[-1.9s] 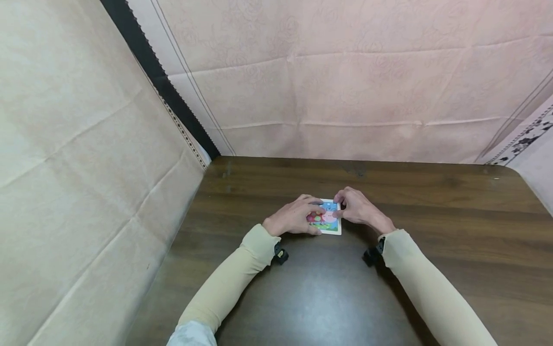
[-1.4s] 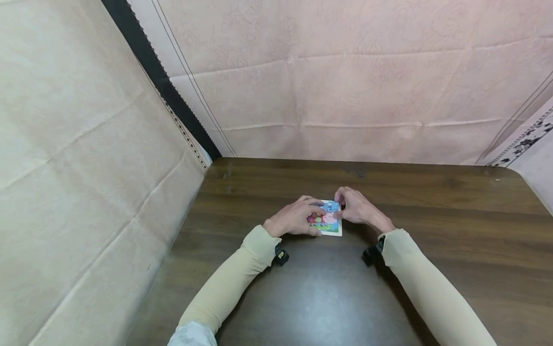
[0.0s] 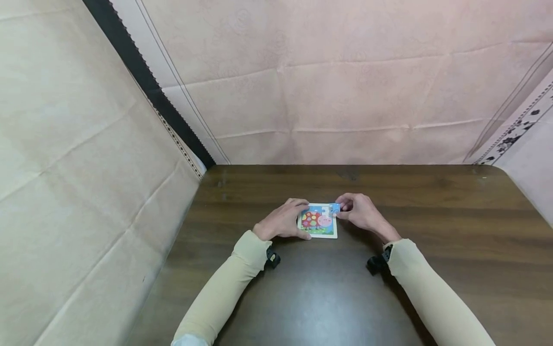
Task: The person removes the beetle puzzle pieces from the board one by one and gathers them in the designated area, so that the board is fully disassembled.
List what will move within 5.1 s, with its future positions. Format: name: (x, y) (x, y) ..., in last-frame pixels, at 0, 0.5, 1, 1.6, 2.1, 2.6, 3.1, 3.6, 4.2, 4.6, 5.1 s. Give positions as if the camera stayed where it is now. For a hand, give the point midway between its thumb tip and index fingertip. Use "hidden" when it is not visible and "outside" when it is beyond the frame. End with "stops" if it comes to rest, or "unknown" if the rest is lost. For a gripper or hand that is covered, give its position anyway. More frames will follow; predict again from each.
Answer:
blue sky corner puzzle piece: (334, 208) (357, 208) (375, 209) stops
pink beetle face puzzle piece: (326, 221) (326, 221) (326, 221) (326, 221) (326, 221) (326, 221) (326, 221) (326, 219) (326, 219) (329, 218) (348, 216)
right hand: (335, 210) (358, 210) (375, 211) (377, 211) (361, 208) (329, 218) (327, 221) (328, 220) (328, 220) (331, 219) (352, 219)

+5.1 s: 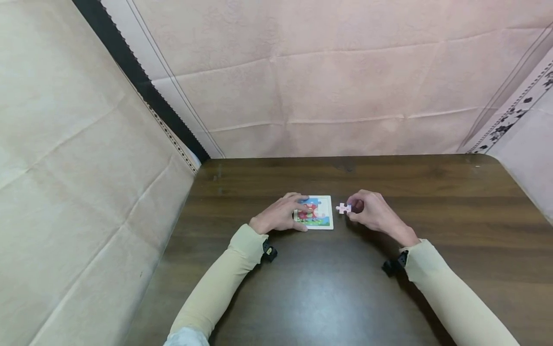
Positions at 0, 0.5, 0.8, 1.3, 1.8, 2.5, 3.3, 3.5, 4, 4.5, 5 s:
pink beetle face puzzle piece: (344, 209) (366, 211) (373, 213) stops
blue and green corner puzzle piece: (324, 221) (324, 221) (324, 221) (324, 221) (324, 221) (324, 221) (324, 220) (324, 220) (324, 220) (332, 219) (361, 220)
right hand: (347, 211) (370, 214) (376, 215) (376, 216) (373, 213) (329, 221) (323, 222) (323, 222) (324, 221) (334, 222) (364, 223)

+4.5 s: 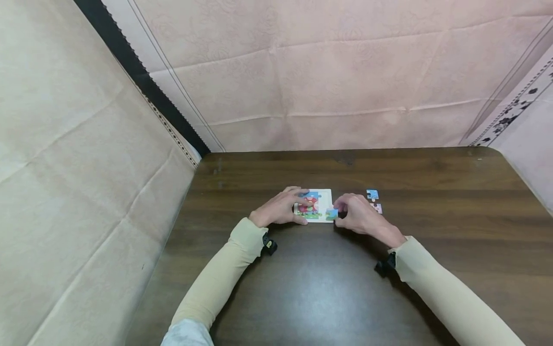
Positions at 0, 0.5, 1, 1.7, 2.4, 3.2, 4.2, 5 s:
blue and green corner puzzle piece: (332, 213) (361, 214) (378, 220) stops
blue sky edge puzzle piece: (313, 195) (313, 195) (313, 195) (313, 195) (313, 195) (313, 195) (311, 193) (340, 189)
right hand: (334, 216) (364, 217) (380, 223) (381, 224) (362, 210) (317, 196) (312, 194) (341, 191)

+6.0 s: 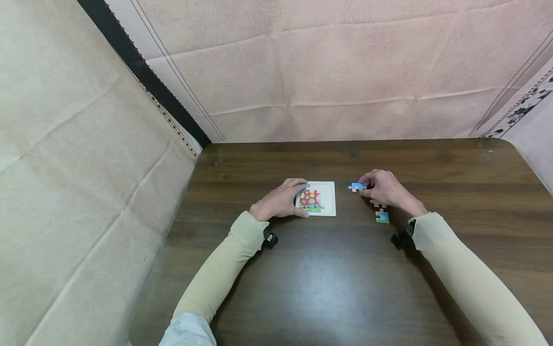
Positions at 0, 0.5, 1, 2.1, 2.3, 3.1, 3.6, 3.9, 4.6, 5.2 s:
red spotted puzzle piece: (315, 198) (315, 198) (315, 198) (315, 195) (314, 196) (331, 195) (355, 199) stops
right hand: (358, 189) (354, 187) (324, 191) (313, 196) (313, 196) (332, 195) (356, 201) (358, 202) (359, 202) (346, 200)

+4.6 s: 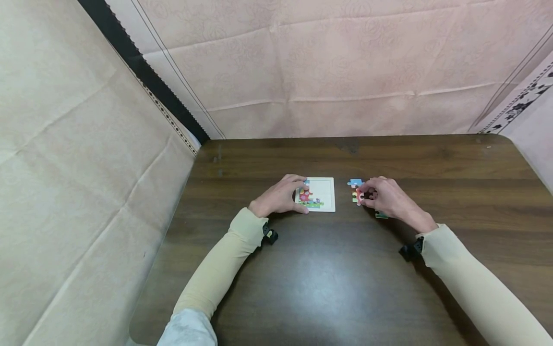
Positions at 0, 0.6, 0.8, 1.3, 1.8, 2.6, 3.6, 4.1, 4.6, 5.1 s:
green grass edge puzzle piece: (315, 204) (315, 204) (315, 204) (315, 204) (315, 204) (315, 203) (347, 205) (358, 212) (359, 212) hidden
right hand: (358, 198) (346, 197) (332, 198) (314, 205) (314, 205) (314, 203) (349, 207) (358, 214) (361, 215) (345, 206)

